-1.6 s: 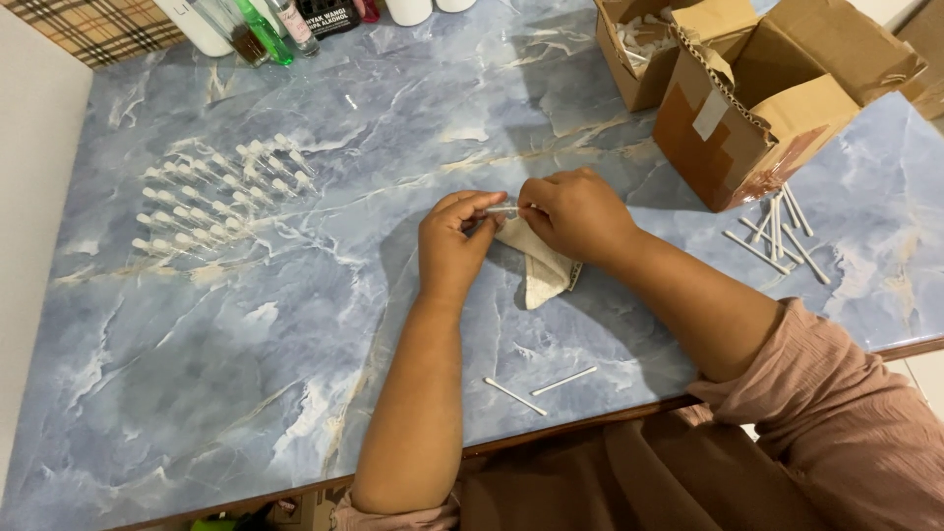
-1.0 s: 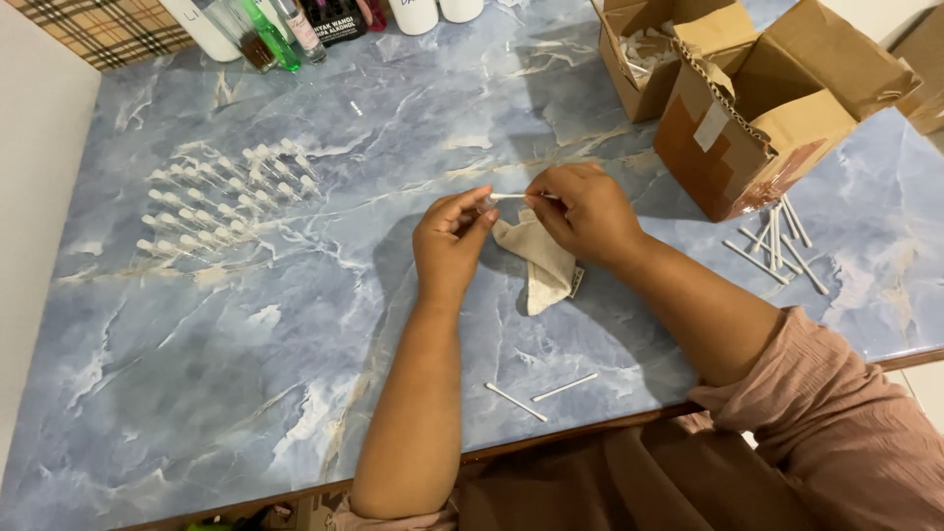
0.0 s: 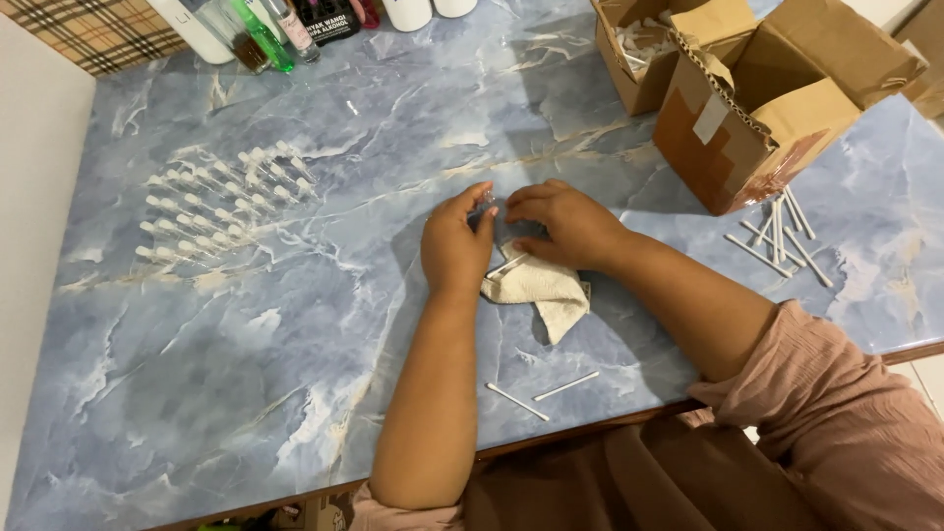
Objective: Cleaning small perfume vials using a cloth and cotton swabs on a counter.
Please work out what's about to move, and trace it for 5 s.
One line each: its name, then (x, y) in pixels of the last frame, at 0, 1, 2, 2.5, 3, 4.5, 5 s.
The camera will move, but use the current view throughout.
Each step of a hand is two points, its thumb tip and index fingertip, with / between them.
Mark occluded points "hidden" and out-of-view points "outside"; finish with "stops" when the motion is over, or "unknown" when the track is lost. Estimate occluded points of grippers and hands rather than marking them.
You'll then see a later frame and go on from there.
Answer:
white spray cap with tube: hidden hidden hidden hidden hidden (599, 15) (514, 228)
left hand: (494, 212)/(488, 184) (489, 206)/(457, 165) (623, 17)/(630, 18) (618, 34)/(621, 35) (619, 30)/(623, 31) (617, 16)/outside (517, 243)/(511, 209)
right hand: (517, 242)/(509, 222) (529, 193)/(526, 184) outside (652, 46)/(651, 55) (648, 45)/(645, 50) outside (535, 229)/(534, 220)

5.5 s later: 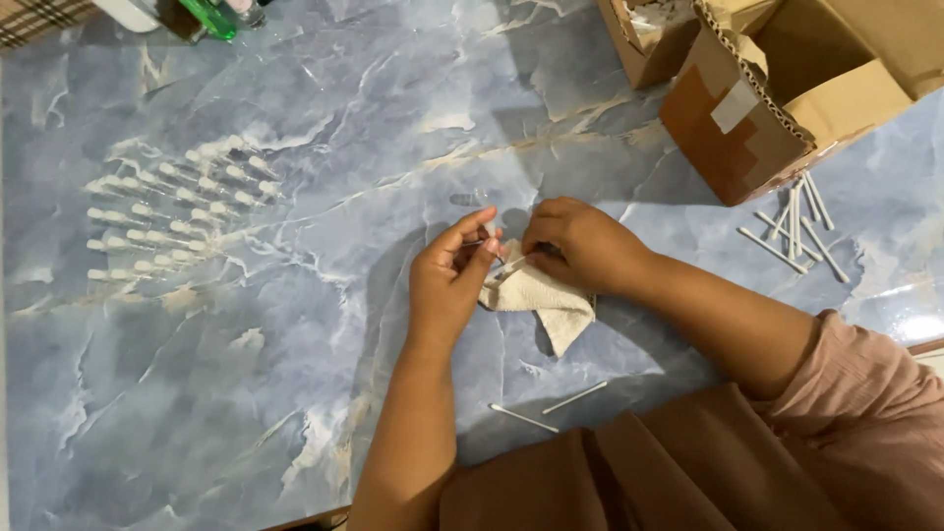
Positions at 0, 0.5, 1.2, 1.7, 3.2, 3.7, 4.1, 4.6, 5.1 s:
white cotton swab: (515, 264) (524, 230) hidden hidden hidden hidden hidden (523, 224) (523, 224)
cream cloth: (549, 301) (549, 301) (536, 244) (544, 242) (545, 253) (548, 275) (551, 275) (556, 275) (542, 320)
white spray cap with tube: (490, 229) (481, 229) (495, 239) (502, 245) (514, 241) (519, 260) (518, 251) (519, 249) (495, 230)
left hand: (493, 243)/(489, 208) (487, 237)/(483, 213) (502, 242)/(489, 225) (516, 251)/(501, 234) (509, 249)/(491, 202) (525, 268)/(504, 201) (518, 257)/(501, 198) (522, 255)/(505, 202) (500, 237)/(494, 213)
right hand: (528, 260)/(528, 248) (551, 230)/(556, 222) (535, 234)/(534, 226) (541, 221)/(525, 186) (533, 229)/(523, 212) (525, 255)/(521, 248) (530, 246)/(531, 240) (525, 247)/(534, 240) (519, 328)/(499, 307)

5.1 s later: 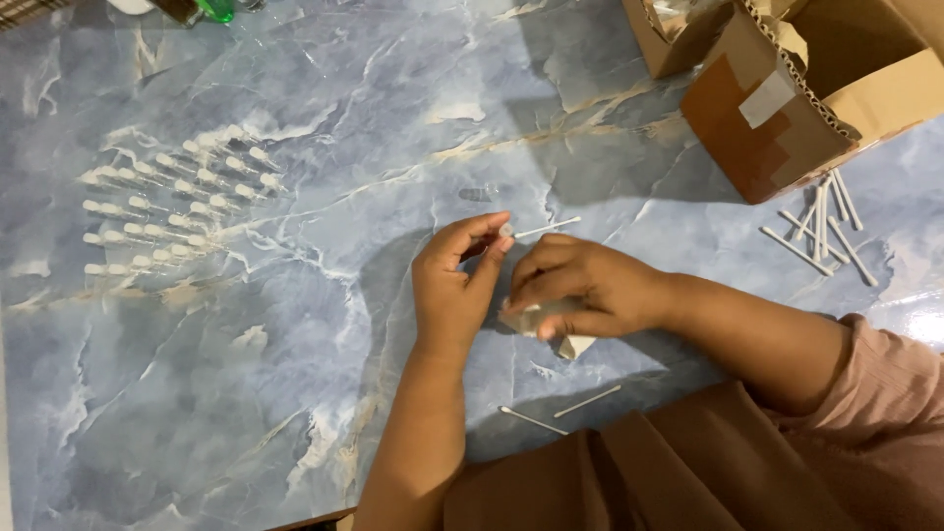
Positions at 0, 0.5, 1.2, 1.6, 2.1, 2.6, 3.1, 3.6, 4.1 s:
white cotton swab: (546, 227) (541, 225) (532, 223) (528, 236) (528, 236) (529, 238) (533, 251) (536, 264) (536, 264)
white spray cap with tube: (506, 232) (508, 233) (501, 235) (511, 243) (511, 243) (510, 242) (523, 243) (515, 173) (508, 165)
left hand: (511, 239)/(505, 213) (512, 238)/(510, 216) (506, 241)/(506, 218) (519, 249)/(519, 226) (522, 246)/(522, 228) (521, 245)/(520, 223) (522, 250)/(509, 207) (503, 237)/(480, 185) (494, 206)/(477, 168)
right hand: (532, 336)/(511, 313) (565, 221)/(571, 214) (563, 209)/(572, 217) (546, 228)/(550, 232) (546, 228)/(548, 230) (546, 230)/(547, 232) (529, 250)/(523, 234) (523, 176)/(518, 161) (516, 166)/(508, 158)

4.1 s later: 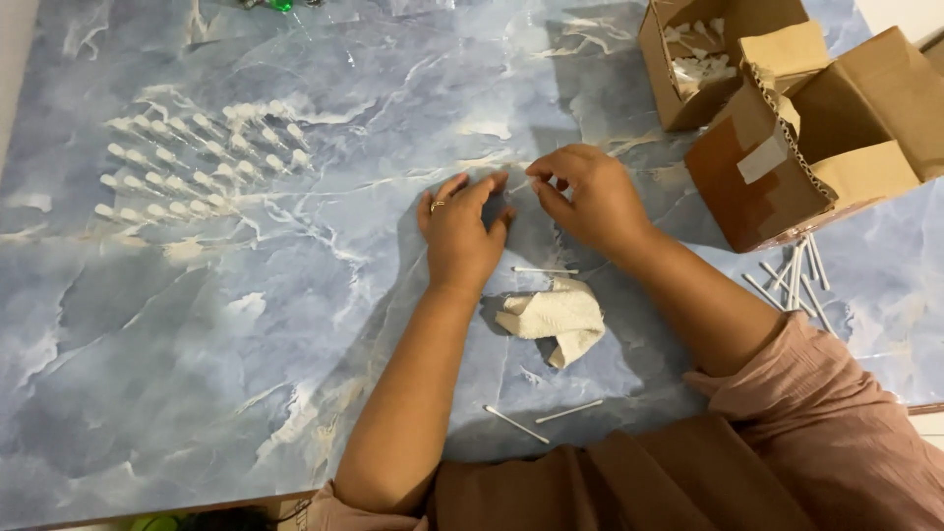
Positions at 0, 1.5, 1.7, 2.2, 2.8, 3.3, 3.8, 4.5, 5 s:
small clear glass vial: (497, 199) (500, 206) (505, 195) (562, 151) (539, 184) (519, 186) (517, 182) (528, 192) (534, 196)
white spray cap with tube: (533, 178) (508, 189) (507, 179) (563, 120) (537, 159) (541, 171) (541, 173) (532, 169) (538, 176)
left hand: (509, 216)/(501, 179) (504, 215)/(506, 197) (515, 214)/(506, 192) (532, 211)/(536, 182) (527, 209)/(532, 183) (511, 203)/(495, 180) (514, 204)/(486, 175) (514, 204)/(532, 191) (519, 207)/(529, 183)
right hand: (539, 181)/(533, 173) (509, 208)/(509, 192) (522, 221)/(509, 174) (554, 165)/(558, 112) (522, 201)/(530, 151) (541, 184)/(537, 165) (540, 185)/(542, 170) (533, 207)/(534, 140) (528, 211)/(540, 122)

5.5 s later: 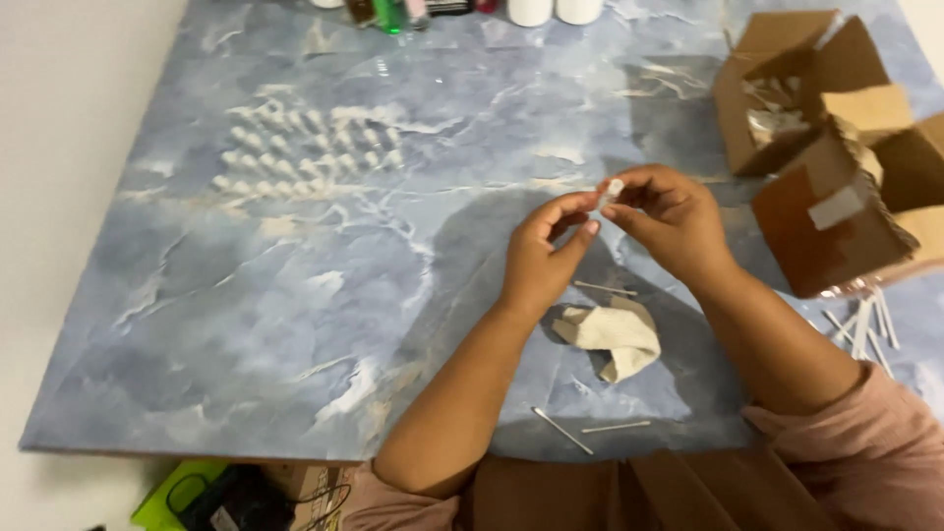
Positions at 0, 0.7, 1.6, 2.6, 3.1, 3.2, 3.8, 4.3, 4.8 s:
small clear glass vial: (603, 202) (373, 190) (349, 192) hidden hidden hidden hidden hidden hidden
white spray cap with tube: (614, 187) (368, 175) (345, 179) hidden hidden hidden hidden hidden hidden
left hand: (602, 222)/(597, 195) (385, 225)/(360, 188) (357, 228)/(337, 195) (476, 222)/(482, 194) (627, 229)/(634, 189) (628, 237)/(634, 198) (625, 258)/(635, 217) (624, 258)/(634, 217) (798, 185)/(807, 141)
right hand: (599, 214)/(609, 183) (375, 197)/(366, 178) (354, 194)/(345, 178) (551, 213)/(546, 202) (621, 239)/(621, 213) (621, 246)/(622, 223) (614, 266)/(616, 241) (614, 264)/(615, 238) (761, 185)/(765, 173)

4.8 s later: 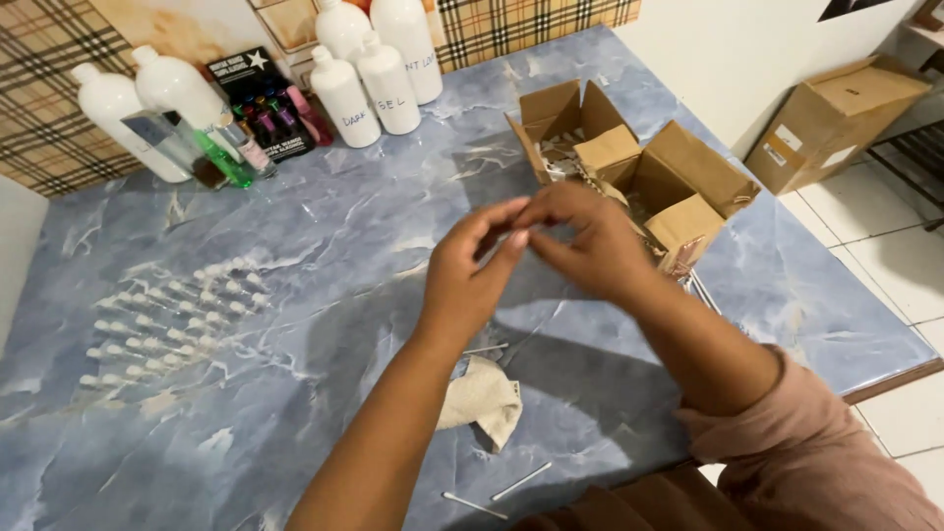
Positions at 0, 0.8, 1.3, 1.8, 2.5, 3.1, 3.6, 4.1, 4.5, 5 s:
small clear glass vial: hidden hidden hidden hidden (534, 199) (447, 299) (440, 304) (441, 309) (439, 304) (444, 311)
left hand: (529, 233)/(525, 198) (595, 196)/(592, 147) (595, 185)/(590, 149) (596, 185)/(590, 150) (540, 206)/(544, 175) (447, 307)/(440, 290) (431, 306)/(431, 283) (435, 311)/(434, 289) (436, 311)/(430, 288) (447, 318)/(439, 301)
right hand: (520, 235)/(517, 226) (648, 205)/(621, 185) (615, 200)/(617, 211) (639, 208)/(626, 198) (543, 187)/(537, 186) (453, 305)/(444, 290) (458, 314)/(449, 294) (456, 319)/(445, 287) (456, 322)/(447, 286) (452, 315)/(443, 298)

